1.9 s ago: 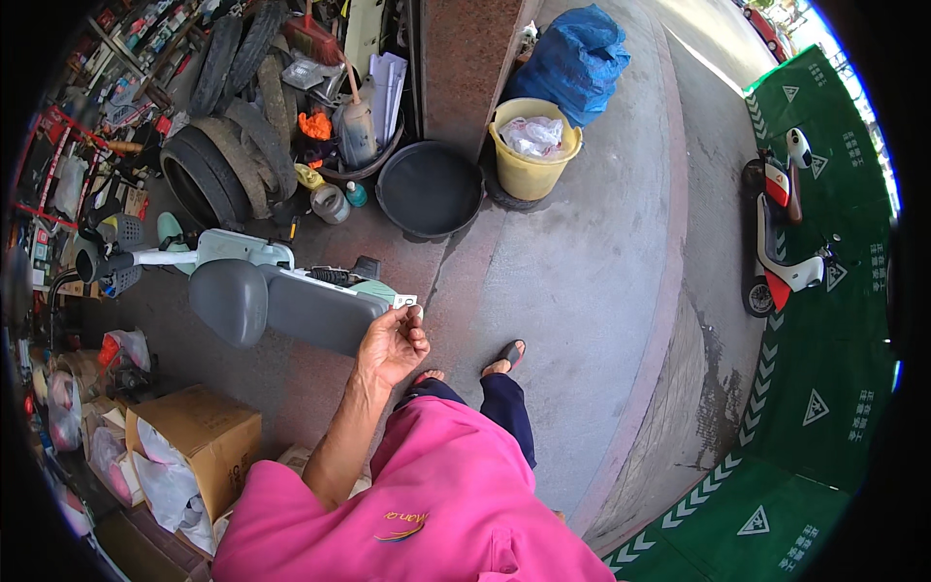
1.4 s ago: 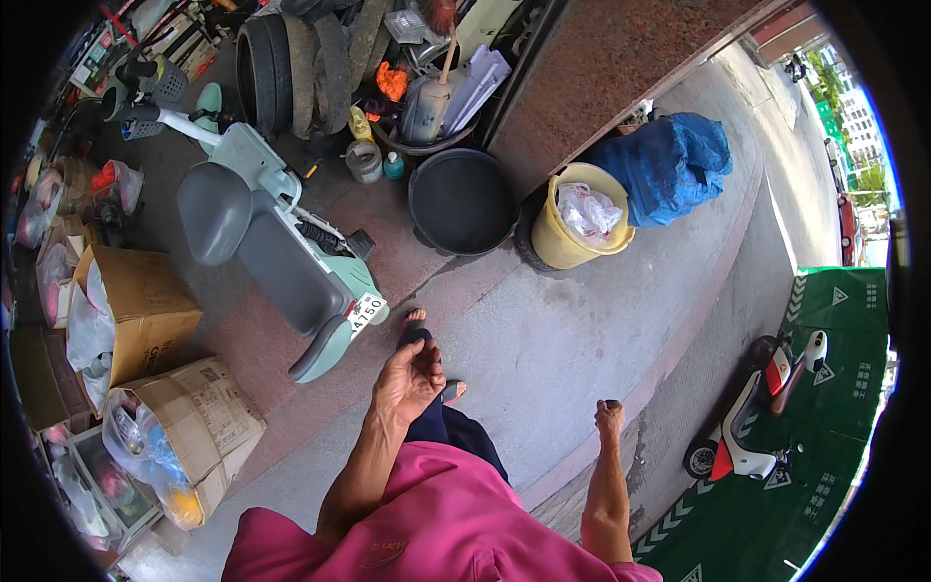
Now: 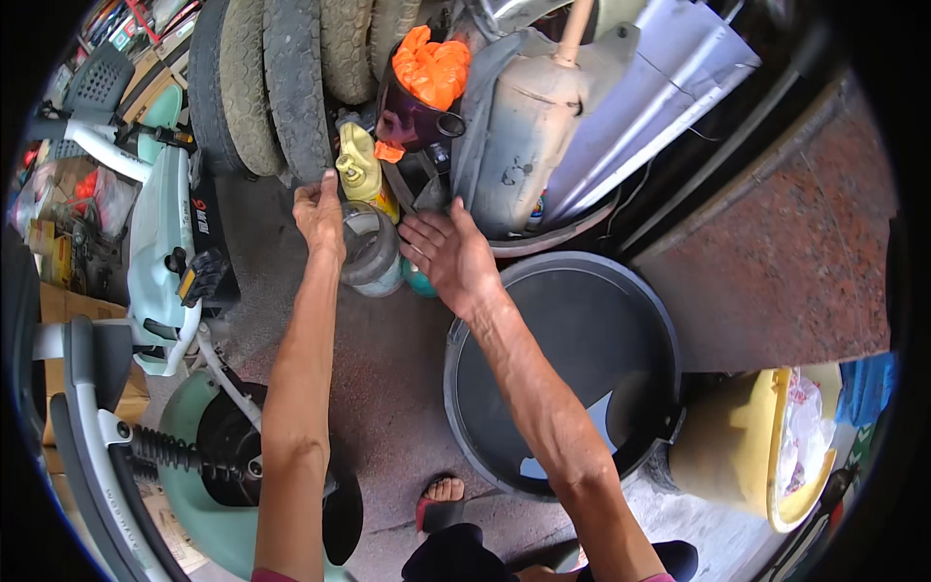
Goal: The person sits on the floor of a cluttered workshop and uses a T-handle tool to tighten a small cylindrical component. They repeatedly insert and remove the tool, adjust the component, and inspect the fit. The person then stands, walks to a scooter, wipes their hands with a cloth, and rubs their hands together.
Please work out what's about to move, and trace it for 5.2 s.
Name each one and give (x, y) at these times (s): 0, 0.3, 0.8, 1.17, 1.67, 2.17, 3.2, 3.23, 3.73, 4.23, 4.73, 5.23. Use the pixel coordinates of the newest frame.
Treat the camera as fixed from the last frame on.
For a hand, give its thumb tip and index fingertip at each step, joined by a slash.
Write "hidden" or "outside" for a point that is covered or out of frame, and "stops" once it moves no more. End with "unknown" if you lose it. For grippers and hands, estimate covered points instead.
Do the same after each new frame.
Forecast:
yellow soap pump bottle: (361, 169) (360, 166) (355, 157) (355, 157) (375, 183) stops
left hand: (332, 178)/(328, 193) (349, 161)/(343, 179) (348, 161)/(344, 179) (347, 162)/(341, 179) (349, 161)/(328, 184) (573, 394)/(582, 361) (618, 445)/(606, 431) (632, 453)/(621, 442) (644, 502)/(641, 508) (638, 504)/(641, 514) (642, 514)/(642, 518) (635, 499)/(643, 508)
right hand: (463, 212)/(422, 230) (420, 158)/(383, 179) (412, 150)/(366, 174) (413, 152)/(368, 177) (542, 340)/(526, 328) (646, 500)/(641, 492) (663, 519)/(655, 512) (665, 520)/(658, 512) (637, 509)/(636, 499) (616, 514)/(636, 502) stops

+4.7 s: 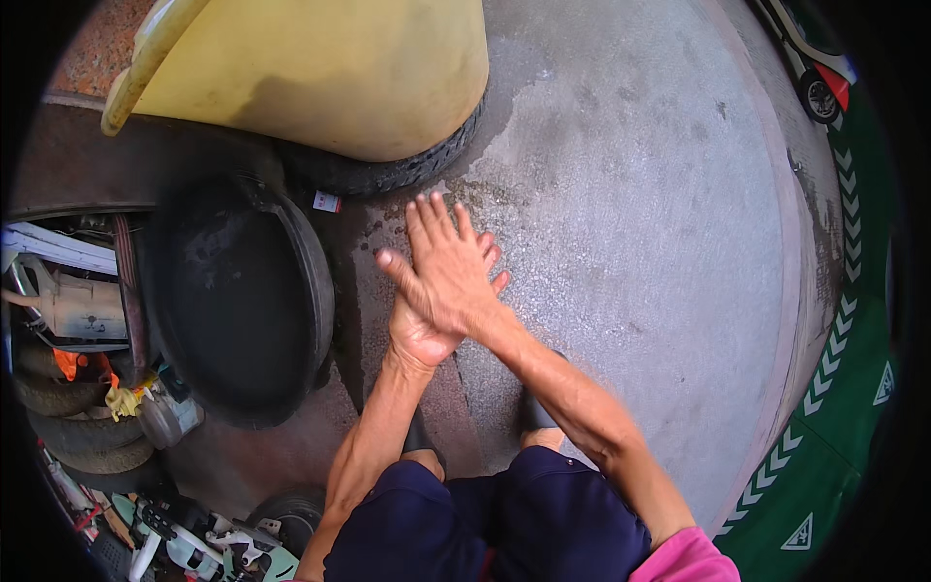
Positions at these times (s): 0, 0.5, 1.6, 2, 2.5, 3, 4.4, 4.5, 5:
left hand: (398, 247)/(458, 220) (375, 250)/(429, 221) (393, 259)/(431, 233) (400, 245)/(431, 222) (411, 254)/(443, 233) (399, 257)/(458, 241) (379, 248)/(417, 226) (386, 243)/(423, 224) (396, 240)/(436, 221)
right hand: (368, 281)/(399, 221) (368, 288)/(405, 226) (399, 267)/(425, 230) (419, 246)/(428, 225) (420, 238)/(422, 225) (346, 314)/(377, 256) (372, 280)/(407, 233) (376, 277)/(411, 235) (360, 316)/(390, 254)

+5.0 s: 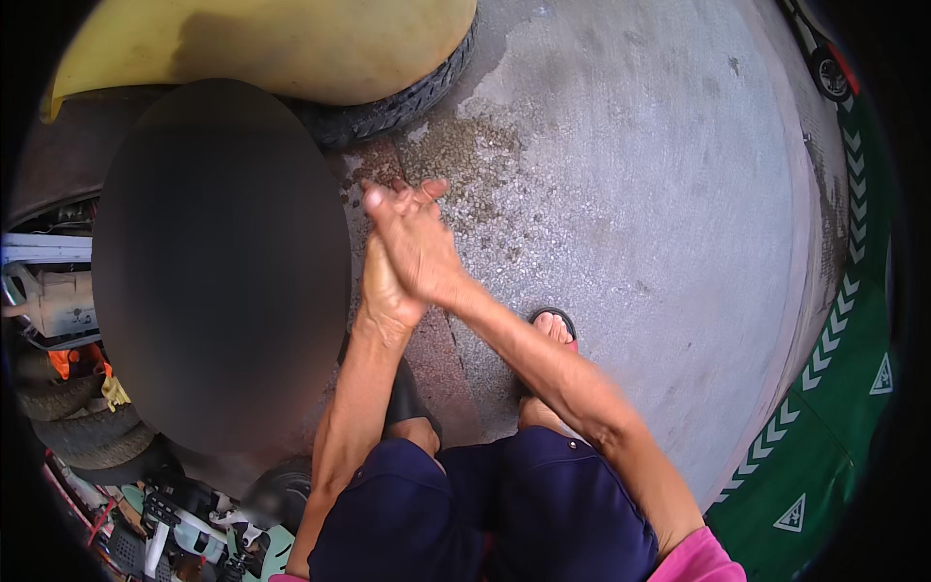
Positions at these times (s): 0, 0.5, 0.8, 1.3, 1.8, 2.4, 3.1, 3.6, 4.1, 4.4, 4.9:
left hand: (377, 188)/(424, 166) (359, 194)/(409, 164) (352, 203)/(397, 170) (373, 196)/(447, 180) (402, 174)/(416, 168) (353, 175)/(427, 165) (355, 197)/(429, 172) (445, 230)/(431, 218) (461, 317)/(464, 294) (454, 245)/(436, 246) (388, 189)/(436, 167)
right hand: (338, 274)/(372, 204) (364, 234)/(379, 190) (345, 252)/(384, 189) (389, 168)/(398, 175) (398, 210)/(416, 240) (394, 224)/(379, 239) (397, 176)/(370, 168) (398, 169)/(416, 211) (439, 302)/(427, 313) (445, 253)/(436, 254) (386, 192)/(426, 167)

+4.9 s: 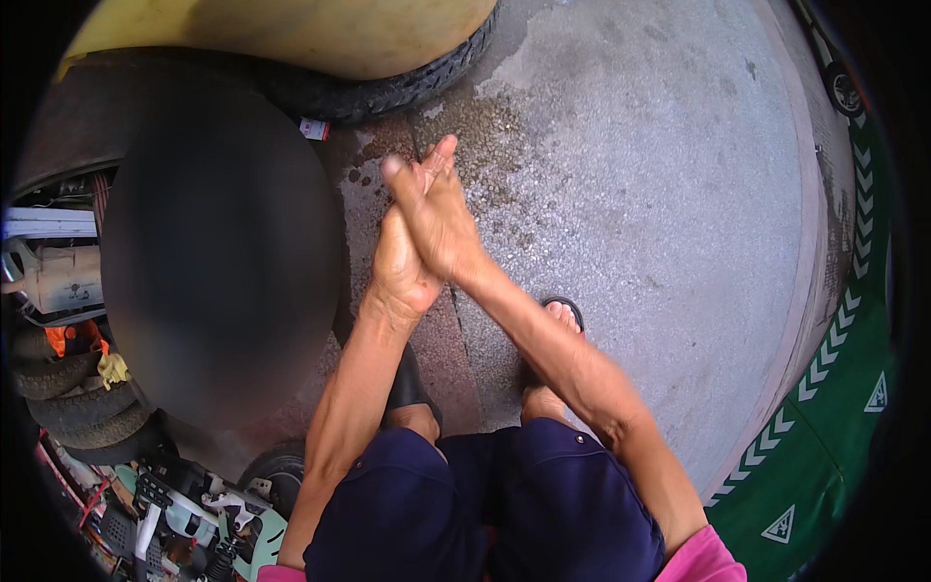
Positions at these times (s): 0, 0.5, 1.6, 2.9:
left hand: (402, 165)/(451, 146) (395, 155)/(451, 143) (382, 180)/(456, 154) (380, 183)/(431, 179)
right hand: (399, 168)/(440, 146) (374, 210)/(410, 161) (369, 192)/(420, 134) (329, 278)/(377, 171)

